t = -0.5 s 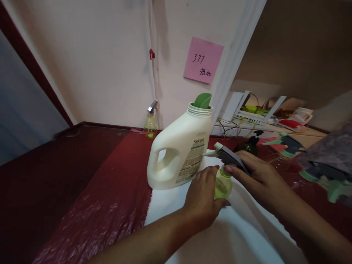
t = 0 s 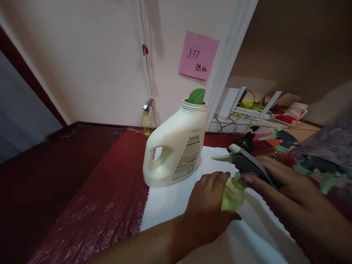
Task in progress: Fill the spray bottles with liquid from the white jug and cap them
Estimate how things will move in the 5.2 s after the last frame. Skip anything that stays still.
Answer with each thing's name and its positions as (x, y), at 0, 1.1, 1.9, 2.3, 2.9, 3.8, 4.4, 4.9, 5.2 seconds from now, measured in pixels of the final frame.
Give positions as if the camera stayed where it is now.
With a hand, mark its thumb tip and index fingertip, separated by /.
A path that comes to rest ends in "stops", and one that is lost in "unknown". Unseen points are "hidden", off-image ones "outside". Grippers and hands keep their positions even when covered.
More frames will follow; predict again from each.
small round yellow-green bottle: (232, 195) (232, 198) (228, 198) (230, 195) (245, 205) (248, 206) (247, 206) stops
gray and mint spray head: (246, 164) (245, 170) (239, 167) (235, 165) (236, 163) (234, 162) (231, 161) stops
left hand: (247, 222)/(230, 175) (242, 226)/(233, 178) (238, 223)/(229, 179) (240, 208)/(228, 173) (243, 182)/(237, 173) (250, 181)/(241, 172) (245, 180)/(236, 169) (252, 179)/(229, 167) (244, 179)/(241, 171)
right hand: (242, 175)/(247, 182) (242, 179)/(251, 190) (237, 174)/(243, 184) (234, 173)/(239, 179) (243, 164)/(243, 175) (242, 165)/(240, 170) stops

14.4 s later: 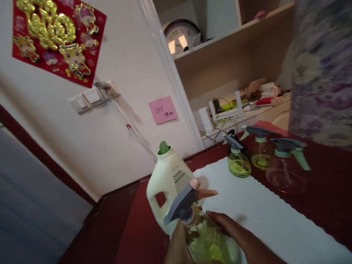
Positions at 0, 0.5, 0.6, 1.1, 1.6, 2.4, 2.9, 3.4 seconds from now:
ribbed yellow bottle: (206, 238) (221, 229) (220, 229) (218, 228) (220, 230) (230, 204) (228, 206) (226, 205)
gray and pink spray head: (186, 201) (204, 193) (202, 194) (123, 207) (101, 231) (125, 239) (132, 229) (138, 228)
left hand: outside/(202, 215) (215, 209)/(207, 193) (211, 204)/(206, 195) (141, 198)/(141, 185) (132, 222)/(130, 207) (120, 241)/(128, 235) (128, 233)/(131, 231) (134, 241)/(137, 236)
right hand: outside/(204, 213) (231, 256)/(208, 203) (232, 254)/(208, 203) (227, 255)/(208, 202) (228, 251)/(211, 205) (225, 214)/(227, 185) (225, 218)/(225, 189) (226, 219)/(222, 188)

